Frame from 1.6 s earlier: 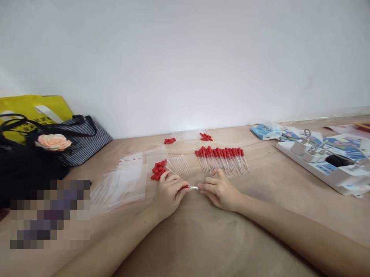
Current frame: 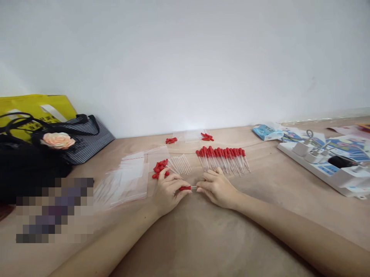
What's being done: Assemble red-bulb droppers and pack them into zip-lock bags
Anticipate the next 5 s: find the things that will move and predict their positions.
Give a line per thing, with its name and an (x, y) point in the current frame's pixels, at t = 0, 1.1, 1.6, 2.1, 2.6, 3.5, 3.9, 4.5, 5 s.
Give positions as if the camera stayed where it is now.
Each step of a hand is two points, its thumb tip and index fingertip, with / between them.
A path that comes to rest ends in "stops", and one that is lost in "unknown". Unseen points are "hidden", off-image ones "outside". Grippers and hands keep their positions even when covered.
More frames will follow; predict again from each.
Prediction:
red rubber bulb: (185, 189) (195, 152) stops
clear glass dropper tube: (197, 188) hidden (198, 163) stops
red rubber bulb: hidden hidden (162, 175) (184, 183) (186, 182) (187, 185) (190, 191) (185, 191) (189, 173)
clear glass dropper tube: hidden hidden hidden (201, 174) (200, 181) (198, 184) (199, 191) (198, 190) (201, 179)
left hand: (191, 189)/(190, 189) (164, 179)/(159, 171) (165, 176)/(162, 175) (180, 186)/(181, 187) (186, 183)/(189, 183) (188, 185)/(190, 188) (192, 192)/(194, 194) (192, 192)/(193, 190) (185, 184)/(185, 171)
right hand: (198, 189)/(197, 190) (179, 165)/(181, 166) (170, 173)/(173, 172) (208, 176)/(201, 174) (207, 184)/(200, 182) (203, 186)/(197, 187) (204, 190)/(199, 193) (201, 190)/(197, 190) (203, 181)/(200, 181)

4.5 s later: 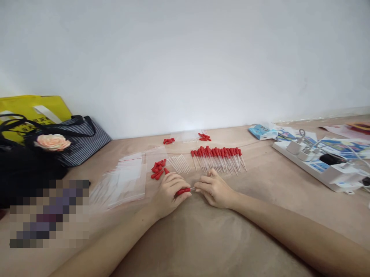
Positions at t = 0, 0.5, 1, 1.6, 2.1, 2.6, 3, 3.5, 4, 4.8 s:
red rubber bulb: (183, 191) (187, 173) (195, 151) (188, 153) stops
clear glass dropper tube: (196, 189) (199, 178) hidden hidden hidden (193, 163) stops
red rubber bulb: hidden hidden hidden (161, 174) (183, 183) (183, 183) (185, 181) (184, 183) (187, 191) (187, 189)
clear glass dropper tube: hidden hidden hidden hidden (187, 156) (200, 175) (198, 181) (196, 185) (196, 190) (197, 187)
left hand: (190, 192)/(191, 190) (183, 184)/(182, 171) (176, 182)/(176, 179) (170, 174)/(164, 173) (180, 185)/(180, 184) (185, 184)/(187, 185) (184, 183)/(189, 181) (187, 184)/(188, 188) (190, 193)/(191, 194) (189, 190)/(190, 190)
right hand: (198, 189)/(195, 190) (201, 181)/(198, 181) (197, 160)/(198, 159) (186, 160)/(187, 160) (188, 155)/(190, 158) (207, 179)/(199, 178) (202, 184)/(197, 183) (200, 188)/(195, 187) (198, 189)/(196, 192) (200, 187)/(198, 189)

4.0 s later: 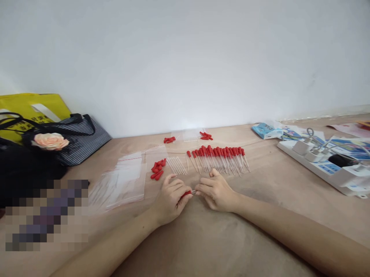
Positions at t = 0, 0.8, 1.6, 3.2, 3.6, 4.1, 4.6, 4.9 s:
red rubber bulb: (187, 193) (187, 191) (187, 191) hidden (195, 153) stops
red rubber bulb: hidden hidden hidden (155, 176) (165, 173) (186, 187) (189, 185) (188, 184)
clear glass dropper tube: hidden hidden hidden hidden (207, 168) (204, 179) (201, 184) (200, 184)
left hand: (191, 195)/(192, 196) (190, 192)/(191, 192) (189, 193)/(190, 192) (160, 178)/(157, 177) (164, 174)/(163, 175) (186, 188)/(190, 183) (189, 187)/(192, 187) (189, 186)/(192, 188)
right hand: (198, 191)/(197, 193) (201, 189)/(199, 191) (197, 191)/(197, 192) (186, 160)/(187, 160) (211, 171)/(213, 173) (211, 182)/(203, 180) (207, 188)/(202, 187) (206, 189)/(200, 188)

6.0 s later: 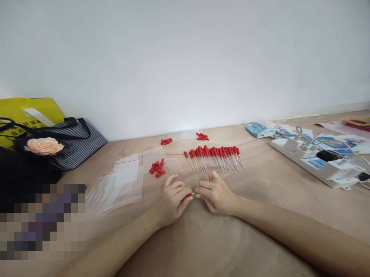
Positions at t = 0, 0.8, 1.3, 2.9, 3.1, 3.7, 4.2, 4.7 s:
red rubber bulb: (188, 195) (185, 177) (188, 153) hidden hidden hidden hidden hidden
clear glass dropper tube: (197, 195) (199, 182) hidden hidden hidden hidden hidden hidden
red rubber bulb: hidden hidden hidden hidden hidden hidden (161, 175) (174, 191)
clear glass dropper tube: hidden hidden hidden (195, 171) (200, 177) (197, 184) (197, 185) (198, 178)
left hand: (191, 196)/(192, 199) (181, 182)/(180, 174) (179, 184)/(179, 183) (171, 159)/(173, 160) (166, 160)/(168, 160) (178, 180)/(174, 184) (166, 174)/(163, 175) (174, 192)/(177, 178)
right hand: (198, 194)/(197, 196) (200, 185)/(199, 184) (191, 159)/(192, 155) (196, 171)/(200, 175) (203, 182)/(206, 185) (204, 187)/(206, 188) (204, 185)/(204, 187) (210, 181)/(197, 177)

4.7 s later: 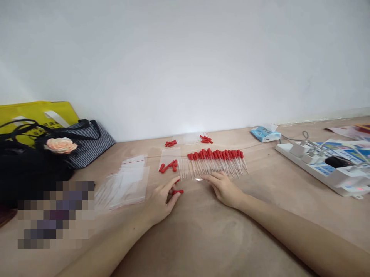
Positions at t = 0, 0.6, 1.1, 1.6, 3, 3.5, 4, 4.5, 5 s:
red rubber bulb: (178, 192) (183, 189) (185, 185) (185, 191) (184, 191) (183, 189) (194, 155) hidden hidden
clear glass dropper tube: (202, 179) (203, 182) (198, 184) (196, 191) (195, 190) (193, 189) hidden hidden hidden
left hand: (178, 192)/(181, 179) (183, 190)/(188, 189) (185, 187)/(189, 187) (188, 191)/(189, 193) (185, 193)/(187, 194) (184, 190)/(187, 187) (172, 183)/(172, 179) (174, 183)/(175, 184) (172, 181)/(173, 180)
right hand: (213, 183)/(200, 179) (208, 184)/(202, 183) (203, 187)/(197, 187) (200, 191)/(195, 192) (199, 190)/(198, 191) (197, 190)/(198, 192) (199, 162)/(197, 154) (190, 166)/(193, 164) (192, 167)/(193, 165)

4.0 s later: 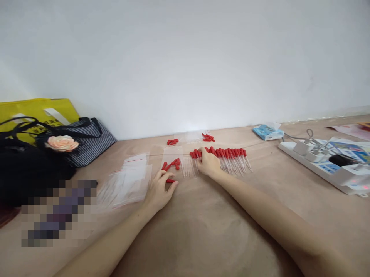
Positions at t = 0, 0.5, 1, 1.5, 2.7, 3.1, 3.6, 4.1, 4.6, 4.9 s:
red rubber bulb: (171, 181) (172, 181) (174, 178) (189, 186) (192, 190) (194, 191) (190, 189) (195, 152) hidden hidden
clear glass dropper tube: hidden hidden (190, 159) (199, 183) (200, 190) (200, 191) (200, 188) hidden hidden hidden
left hand: (175, 181)/(175, 177) (177, 181)/(178, 182) (175, 180)/(176, 178) (189, 187)/(193, 183) (193, 192)/(195, 193) (193, 192)/(197, 194) (190, 189)/(193, 188) (187, 187)/(188, 188) (167, 169)/(167, 168) (164, 163)/(166, 163)
right hand: (201, 160)/(200, 152) (193, 164)/(195, 162) (195, 165)/(195, 163) (208, 185)/(199, 183) (207, 189)/(200, 191) (201, 190)/(198, 192) (203, 189)/(203, 189) (197, 158)/(198, 155) (189, 162)/(192, 164) (188, 165)/(190, 164)

